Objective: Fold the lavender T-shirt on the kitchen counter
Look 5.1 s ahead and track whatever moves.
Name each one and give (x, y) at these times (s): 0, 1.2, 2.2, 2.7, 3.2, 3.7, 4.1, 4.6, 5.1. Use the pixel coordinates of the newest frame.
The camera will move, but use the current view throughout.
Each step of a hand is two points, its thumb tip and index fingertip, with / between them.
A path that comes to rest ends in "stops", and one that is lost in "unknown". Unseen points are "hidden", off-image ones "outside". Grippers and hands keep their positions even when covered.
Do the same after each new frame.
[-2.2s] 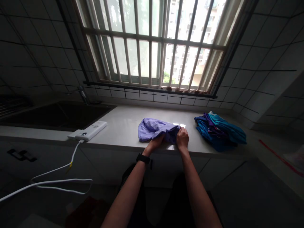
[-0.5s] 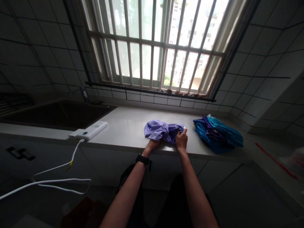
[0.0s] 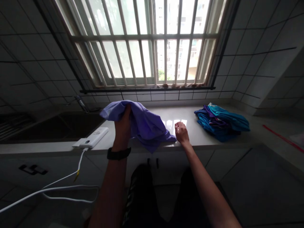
lavender T-shirt: (143, 123) (165, 136) (165, 133) stops
left hand: (131, 105)/(129, 105) (149, 135)/(147, 127) (153, 132)/(149, 131) (153, 135)/(152, 135) (153, 135)/(153, 136) (153, 135)/(152, 136) (152, 135)/(152, 136) (151, 136)/(152, 136) (150, 137)/(150, 136)
right hand: (176, 124)/(174, 126) (175, 125)/(170, 116) (153, 144)/(155, 141) stops

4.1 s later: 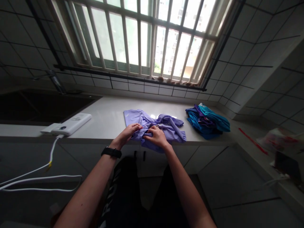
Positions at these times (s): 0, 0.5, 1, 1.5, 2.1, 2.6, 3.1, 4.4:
lavender T-shirt: (153, 127) (154, 127) (154, 127) (153, 127) (155, 136) (148, 121) (142, 115) (150, 130)
left hand: (142, 128)/(142, 129) (141, 129)/(141, 129) (139, 130)/(140, 129) (145, 132)/(145, 130) (142, 121)/(141, 122) (129, 92)/(128, 99) (106, 64)/(105, 68) (138, 120)/(140, 116)
right hand: (143, 137)/(145, 135) (142, 137)/(145, 135) (143, 137)/(145, 135) (143, 137)/(145, 135) (165, 121)/(164, 120) (172, 100)/(175, 103) unknown

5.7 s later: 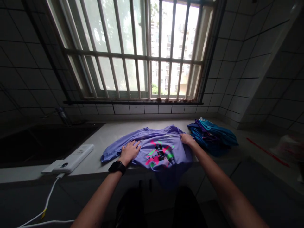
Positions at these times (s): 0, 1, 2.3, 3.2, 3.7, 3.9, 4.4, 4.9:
lavender T-shirt: (157, 151) (156, 151) (155, 155) (151, 157) stops
left hand: (138, 147)/(139, 142) (138, 144)/(139, 141) (113, 140)/(108, 136) (125, 144)/(123, 147) (145, 137)/(145, 137) (144, 138)/(145, 138) (147, 139)/(147, 137) (144, 138)/(145, 137)
right hand: (181, 139)/(178, 138) (172, 146)/(173, 141) (172, 145)/(173, 140) (174, 139)/(175, 134) (172, 137)/(174, 134) (177, 137)/(181, 133) (165, 137)/(164, 136) (163, 136)/(165, 132)

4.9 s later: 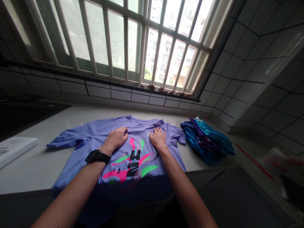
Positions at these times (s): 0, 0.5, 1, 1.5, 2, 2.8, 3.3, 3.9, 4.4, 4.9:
right hand: (152, 133)/(154, 129) (148, 134)/(148, 129) (149, 133)/(149, 129) (152, 132)/(155, 129) (152, 133)/(152, 129) (177, 134)/(180, 126) (175, 130)/(177, 121) (171, 130)/(171, 126) (178, 128)/(176, 121) (172, 129)/(171, 121)

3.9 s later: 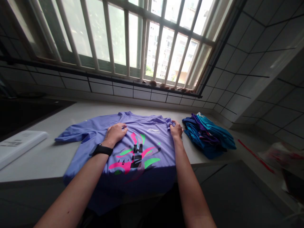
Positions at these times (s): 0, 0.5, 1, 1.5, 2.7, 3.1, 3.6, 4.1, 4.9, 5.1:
right hand: (172, 126)/(172, 122) (179, 124)/(177, 117) (173, 124)/(172, 117) (161, 128)/(163, 125) (171, 121)/(171, 119) (173, 125)/(172, 117) (171, 128)/(170, 121) (163, 128)/(163, 129) (164, 130)/(163, 128) (167, 124)/(165, 124)

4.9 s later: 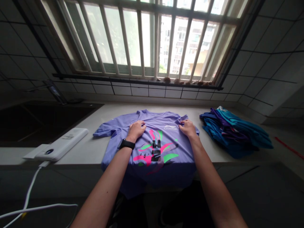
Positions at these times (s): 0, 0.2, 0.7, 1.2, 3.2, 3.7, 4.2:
left hand: (144, 126)/(146, 124) (144, 126)/(146, 124) (144, 126)/(146, 124) (144, 126)/(146, 124) (111, 122)/(105, 120) (107, 121)/(100, 114) (108, 121)/(102, 115)
right hand: (181, 125)/(180, 124) (183, 119)/(182, 120) (180, 124)/(179, 121) (183, 118)/(178, 113) (175, 124)/(172, 123) stops

